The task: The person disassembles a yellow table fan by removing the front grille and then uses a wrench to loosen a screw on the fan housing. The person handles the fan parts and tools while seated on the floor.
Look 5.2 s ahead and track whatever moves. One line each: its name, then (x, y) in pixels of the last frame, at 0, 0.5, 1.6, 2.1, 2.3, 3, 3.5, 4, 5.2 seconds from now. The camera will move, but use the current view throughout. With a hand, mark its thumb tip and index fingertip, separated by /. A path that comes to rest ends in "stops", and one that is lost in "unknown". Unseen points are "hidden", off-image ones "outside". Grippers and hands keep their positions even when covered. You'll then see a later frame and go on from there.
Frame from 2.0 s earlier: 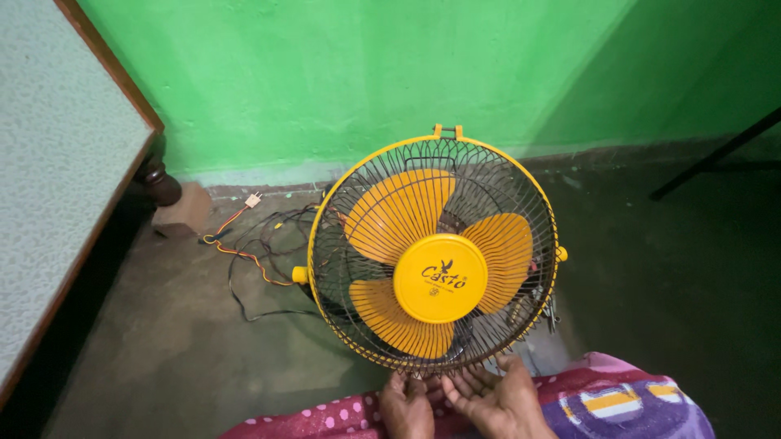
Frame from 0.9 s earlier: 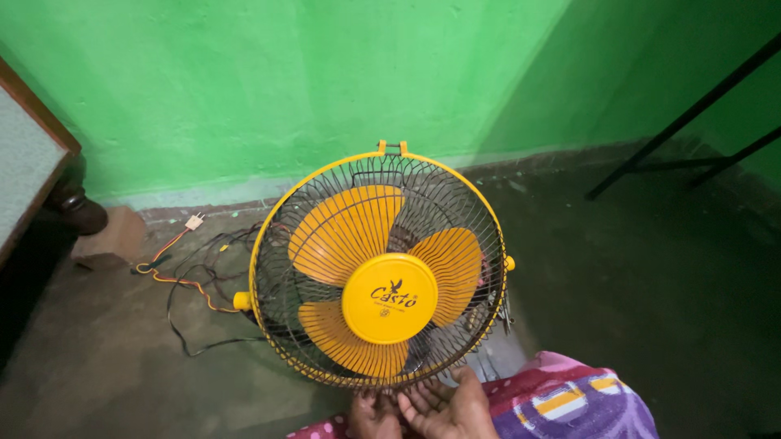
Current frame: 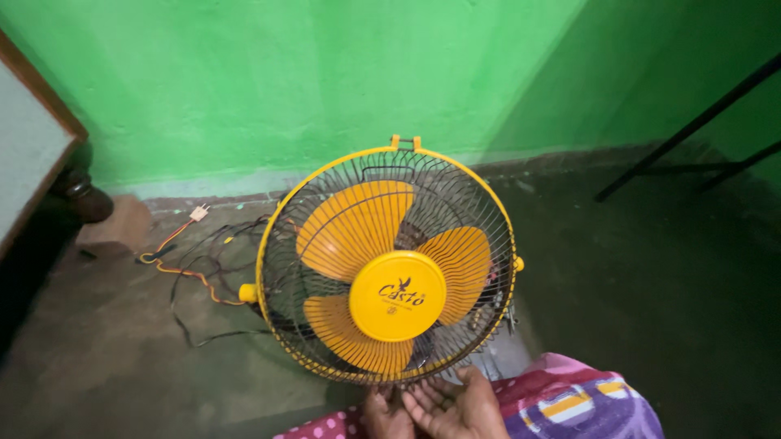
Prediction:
black wire front grille with yellow cap: (395, 293) (392, 297) (397, 291) (395, 286) (396, 289) (394, 286) (389, 281) (393, 275) (388, 273)
left hand: (402, 387)/(386, 366) (400, 386)/(383, 365) (409, 379)/(405, 363) (409, 382)/(412, 375) (406, 382)/(414, 369) (376, 375)/(403, 366) (377, 364)/(395, 352) (387, 361)/(399, 352) (384, 366)/(399, 356)
right hand: (457, 369)/(428, 378) (455, 372)/(442, 374) (455, 371)/(444, 371) (457, 368)/(446, 368) (458, 366)/(447, 366) (453, 366)/(443, 367) (455, 367)/(448, 362) (470, 336)/(469, 330) (487, 319)/(482, 318)

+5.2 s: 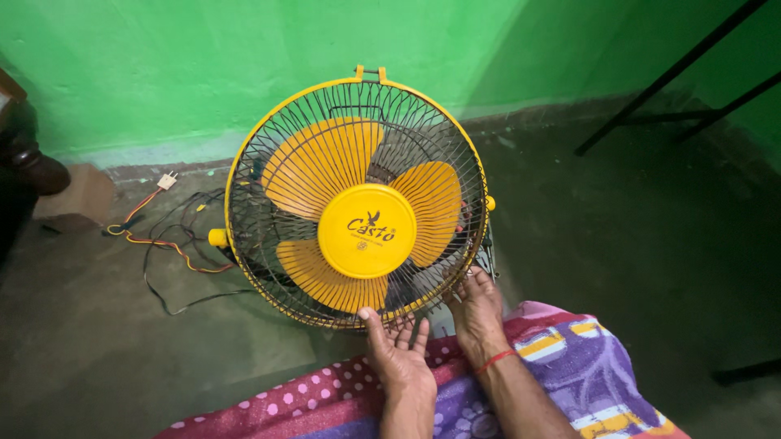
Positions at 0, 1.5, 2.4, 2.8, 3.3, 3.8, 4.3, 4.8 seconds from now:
black wire front grille with yellow cap: (366, 228) (371, 231) (376, 231) (375, 232) (383, 230) (392, 240) (426, 224) (507, 296)
left hand: (363, 315)/(380, 309) (332, 321)/(344, 321) (326, 316)/(316, 318) (319, 309)/(308, 313) (333, 307)/(317, 315) (334, 315)/(326, 311) (331, 302)/(322, 286) (296, 292)/(351, 275)
right hand: (466, 270)/(461, 269) (503, 248)/(466, 267) (506, 248)/(491, 262) (518, 233)/(502, 242) (522, 222)/(505, 227) (523, 217)/(510, 221) (585, 183)/(563, 182) (645, 178)/(610, 198)

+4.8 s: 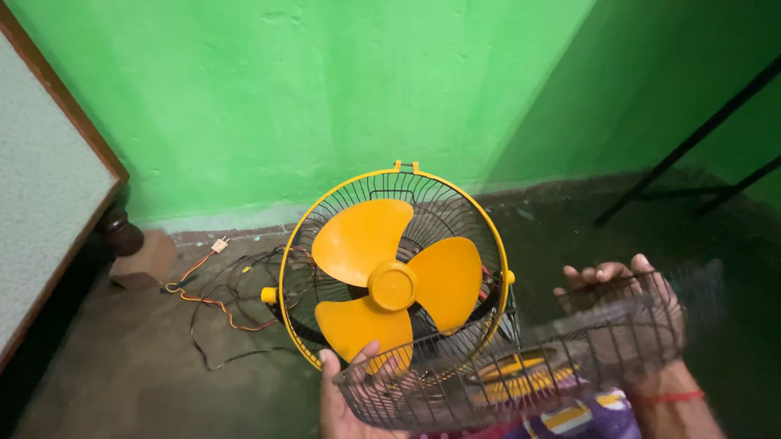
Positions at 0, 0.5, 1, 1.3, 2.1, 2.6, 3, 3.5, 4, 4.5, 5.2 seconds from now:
black wire front grille with yellow cap: (519, 366) (528, 407) (560, 350) (609, 258) (598, 295) (588, 295) (579, 302) stops
left hand: (324, 357)/(375, 341) (355, 371)/(382, 336) (383, 345)/(416, 305) (477, 330)/(484, 292) (559, 338)/(542, 336) (550, 337)/(531, 341) (554, 340)/(532, 341) (572, 325)/(556, 323) (508, 319)/(492, 301) (345, 314)/(268, 282) (349, 336)/(272, 285)
right hand: (642, 257)/(611, 274) (653, 312)/(584, 300) (695, 321)/(639, 306) (743, 316)/(687, 296) (629, 362)/(623, 359) (599, 375)/(595, 377) (603, 375)/(596, 381) (640, 342)/(633, 363) (553, 270)/(540, 273) (511, 253)/(486, 268) (498, 240)/(473, 252)

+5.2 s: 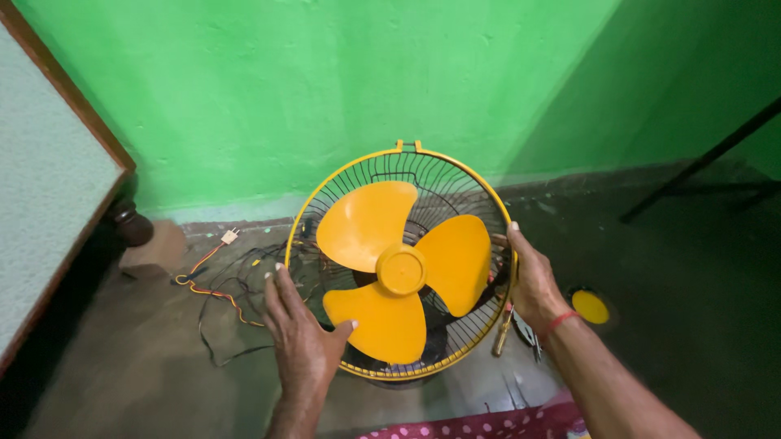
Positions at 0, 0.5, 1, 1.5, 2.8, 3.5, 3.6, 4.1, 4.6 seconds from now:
left hand: (354, 322)/(276, 266) (349, 325)/(267, 273) (347, 328)/(268, 284) (468, 379)/(459, 335) (508, 427)/(506, 399) (515, 438)/(505, 398) (511, 432)/(505, 399) (505, 422)/(502, 410) (504, 423)/(501, 410)
right hand: (516, 227)/(489, 240) (522, 234)/(497, 242) (543, 289)/(539, 298) (539, 332)/(544, 341) (486, 331)/(517, 298) (490, 345)/(496, 327) (496, 342)/(503, 329) (520, 320)/(528, 319) (522, 327)/(531, 325)

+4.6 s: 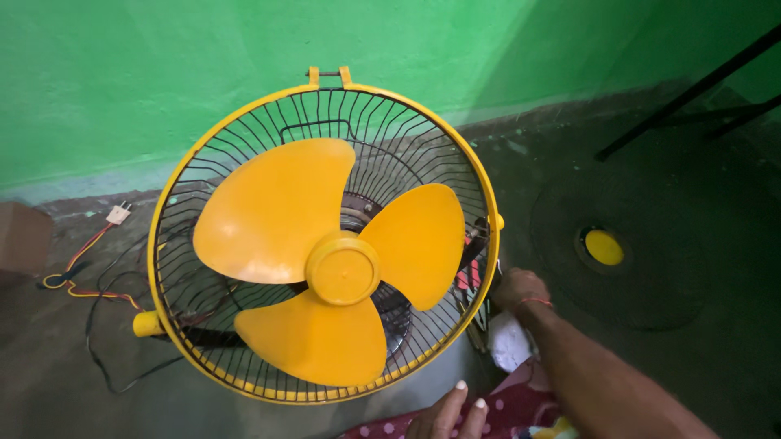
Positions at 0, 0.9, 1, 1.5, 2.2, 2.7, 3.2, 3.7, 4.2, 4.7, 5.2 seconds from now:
silver ring wrench: hidden (524, 286) (527, 283) (528, 288) (529, 296) (527, 314) hidden hidden hidden (551, 321) (533, 303)
red-handled pliers: (470, 279) (464, 302) (464, 303) (461, 301) (511, 330) (509, 313) (507, 298) stops
dark green-handled screwdriver: hidden hidden hidden hidden (475, 279) (482, 292) (490, 307) stops
left hand: (481, 411)/(478, 399) (471, 409)/(474, 394) (470, 411)/(474, 394) (470, 417)/(466, 395) (464, 416)/(465, 397) outside/(461, 393) outside/(465, 399) (509, 392)/(499, 346) (497, 366)/(485, 331) (505, 328)/(494, 303) (492, 328)/(471, 326)
right hand: (497, 286)/(506, 283) (463, 296)/(466, 269) (472, 293)/(473, 270) (473, 268)/(515, 254) (474, 293)/(486, 263) (475, 305)/(482, 302) (493, 268)/(504, 274) (491, 264)/(502, 258) (497, 254)/(507, 247) (502, 312)/(503, 320) (514, 316)/(531, 310)

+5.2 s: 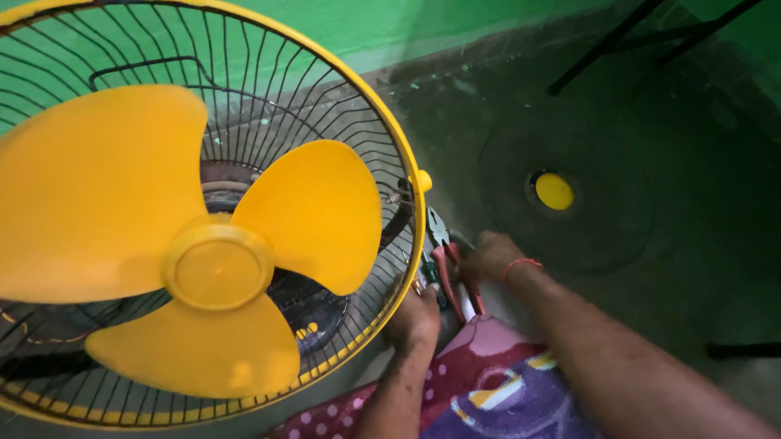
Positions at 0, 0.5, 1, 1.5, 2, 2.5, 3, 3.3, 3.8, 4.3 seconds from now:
silver ring wrench: (478, 256) (467, 242) (467, 234) (481, 233) (468, 233) (311, 300) (170, 384) (167, 370) (200, 316) (186, 319)
left hand: (437, 285)/(416, 284) (445, 267)/(422, 262) (439, 273)/(417, 267) (471, 270)/(480, 278) (443, 333)/(454, 319) (263, 367)/(269, 357) (51, 379)/(89, 362) (64, 359)/(89, 343) (24, 312)/outside (53, 321)/(18, 285)
right hand: (460, 270)/(478, 261) (460, 265)/(474, 257) (458, 238)/(479, 243) (483, 205)/(474, 209) (478, 191)/(466, 195) (329, 285)/(316, 282) (250, 398)/(248, 396) (229, 379)/(203, 382) (211, 339)/(194, 308) (197, 344)/(179, 315)

